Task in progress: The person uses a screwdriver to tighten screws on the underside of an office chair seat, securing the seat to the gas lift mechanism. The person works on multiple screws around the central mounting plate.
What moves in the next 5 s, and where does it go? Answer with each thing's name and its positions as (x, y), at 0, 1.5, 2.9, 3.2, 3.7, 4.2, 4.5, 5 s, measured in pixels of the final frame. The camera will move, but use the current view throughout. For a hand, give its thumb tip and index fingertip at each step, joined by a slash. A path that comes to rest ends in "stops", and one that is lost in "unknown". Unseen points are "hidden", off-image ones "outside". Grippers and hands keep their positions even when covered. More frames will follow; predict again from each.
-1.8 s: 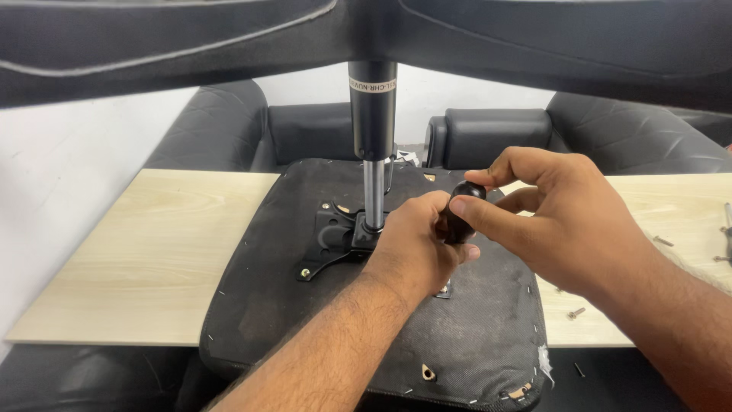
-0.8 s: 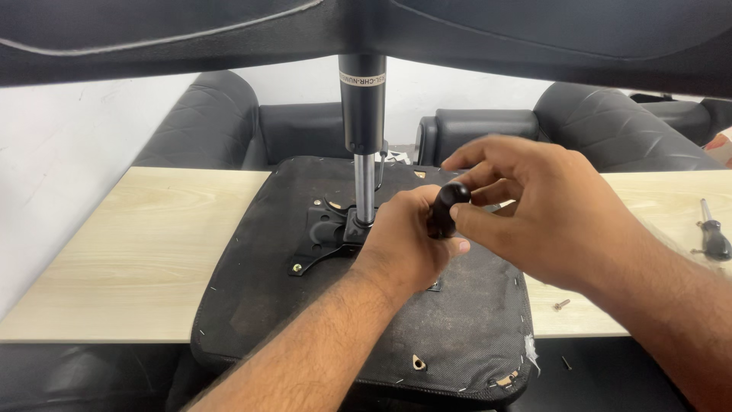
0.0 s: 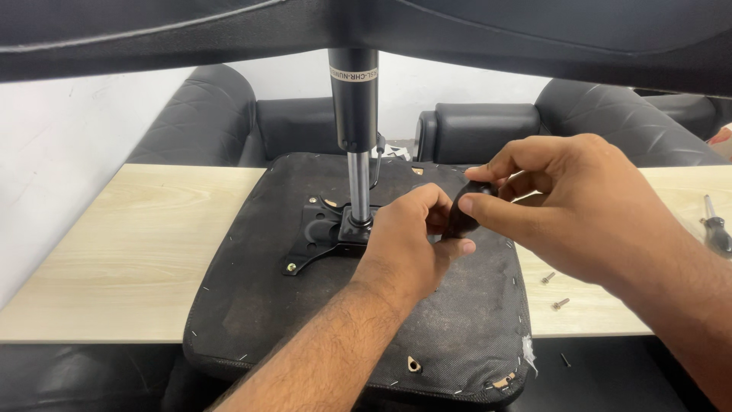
left hand: (469, 247)/(456, 227) (461, 244)/(450, 218) (475, 249)/(466, 219) (480, 248)/(465, 226) (476, 246)/(457, 216) (473, 242)/(462, 208) (484, 249)/(463, 216) (493, 230)/(479, 194)
right hand: (472, 205)/(486, 190) (463, 195)/(469, 182) (482, 209)/(493, 188) (480, 209)/(499, 188) (469, 210)/(472, 180) (490, 215)/(492, 177) (477, 208)/(506, 185) (486, 213)/(488, 180)

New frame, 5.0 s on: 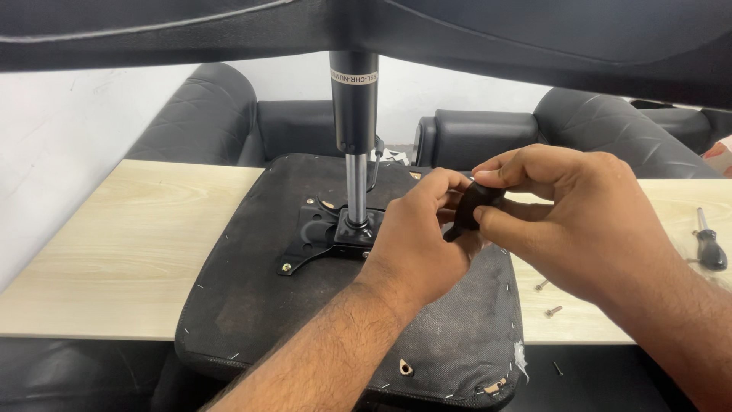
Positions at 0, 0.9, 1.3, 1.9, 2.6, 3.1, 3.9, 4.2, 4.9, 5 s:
left hand: (489, 235)/(476, 199) (466, 253)/(451, 229) (457, 270)/(461, 230) (431, 334)/(418, 272) (431, 350)/(420, 280) (432, 341)/(413, 275) (426, 336)/(414, 272) (431, 344)/(418, 275) (429, 351)/(422, 277) (429, 350)/(422, 278)
right hand: (482, 218)/(485, 185) (472, 228)/(478, 191) (478, 219)/(480, 190) (488, 202)/(492, 178) (490, 188)/(504, 166) (492, 193)/(505, 176) (481, 184)/(503, 182) (486, 184)/(489, 160) (464, 185)/(473, 166) (473, 189)/(480, 166)

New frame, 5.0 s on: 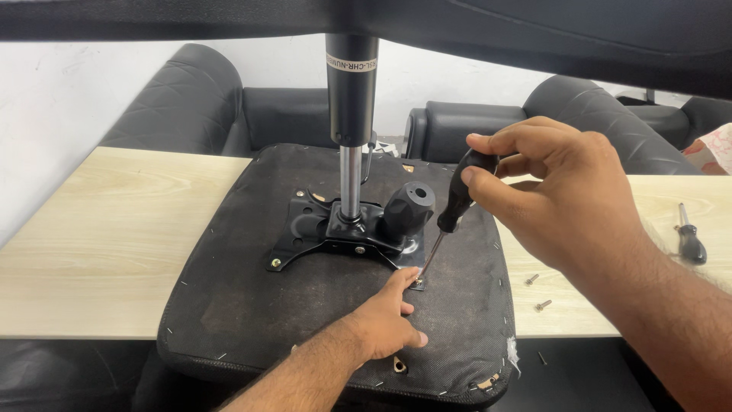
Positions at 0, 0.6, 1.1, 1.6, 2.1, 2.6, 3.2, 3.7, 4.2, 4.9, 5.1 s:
right hand: (472, 181)/(479, 158) (484, 177)/(479, 149) (484, 171)/(475, 146) (469, 175)/(486, 165) (479, 170)/(488, 153) (468, 176)/(492, 163) (475, 179)/(486, 169) (475, 184)/(471, 164) (479, 180)/(475, 161) (488, 185)/(492, 170) (473, 183)/(494, 177)

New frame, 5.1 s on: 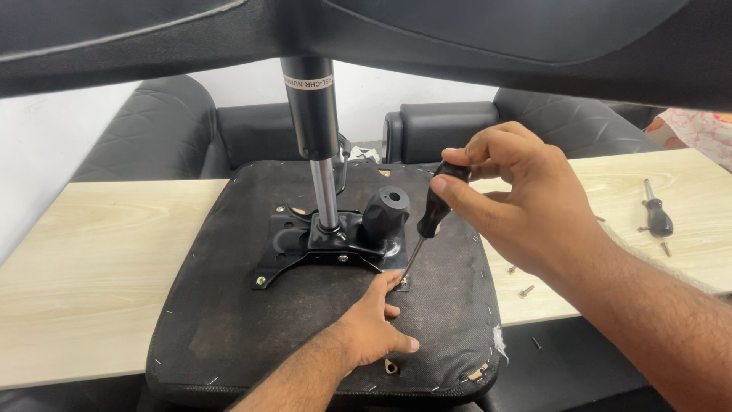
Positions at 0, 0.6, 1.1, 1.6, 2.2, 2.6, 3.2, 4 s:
right hand: (438, 186)/(457, 178) (454, 181)/(476, 173) (455, 180)/(476, 172) (442, 181)/(465, 173) (455, 189)/(449, 160) (446, 188)/(449, 167) (435, 183)/(461, 177) (431, 178)/(444, 155)

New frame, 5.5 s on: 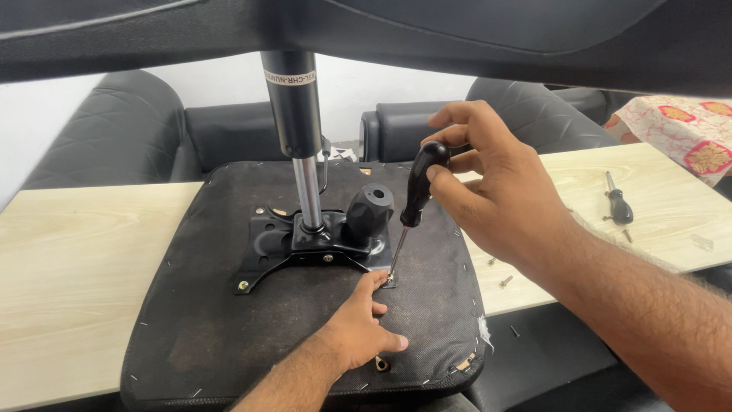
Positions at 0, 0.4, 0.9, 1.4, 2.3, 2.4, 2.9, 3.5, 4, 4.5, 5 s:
right hand: (430, 171)/(432, 131) (430, 168)/(445, 159) (431, 170)/(423, 146) (438, 167)/(433, 142) (408, 170)/(437, 155) (421, 169)/(449, 163) (415, 171)/(440, 165) (414, 166)/(438, 149) (429, 173)/(440, 150) (441, 174)/(446, 153) (445, 173)/(439, 144)

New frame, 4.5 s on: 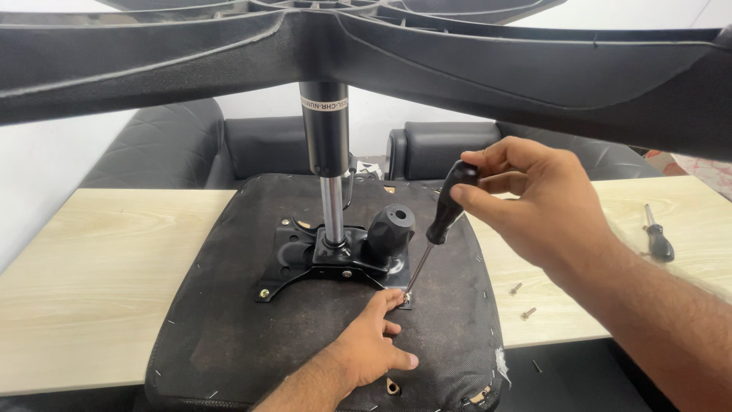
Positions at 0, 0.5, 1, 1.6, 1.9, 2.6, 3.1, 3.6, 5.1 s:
long black-handled screwdriver: (441, 224) (447, 226) (442, 224) (440, 225) (441, 226) (599, 236) (519, 314) (474, 347) (452, 335)
left hand: (414, 369)/(401, 294) (416, 339)/(394, 294) (399, 302)/(402, 295) (402, 303)/(402, 300) (405, 303)/(400, 301) (402, 307)/(397, 294) (397, 313)/(389, 305) (400, 301)/(404, 299) (404, 322)/(404, 285)
right hand: (464, 202)/(469, 181) (468, 202)/(464, 173) (472, 198)/(467, 172) (460, 191)/(463, 174) (456, 199)/(457, 172) (661, 191)/(639, 160) (476, 312)/(486, 305) (455, 364)/(443, 323) (433, 353)/(445, 334)

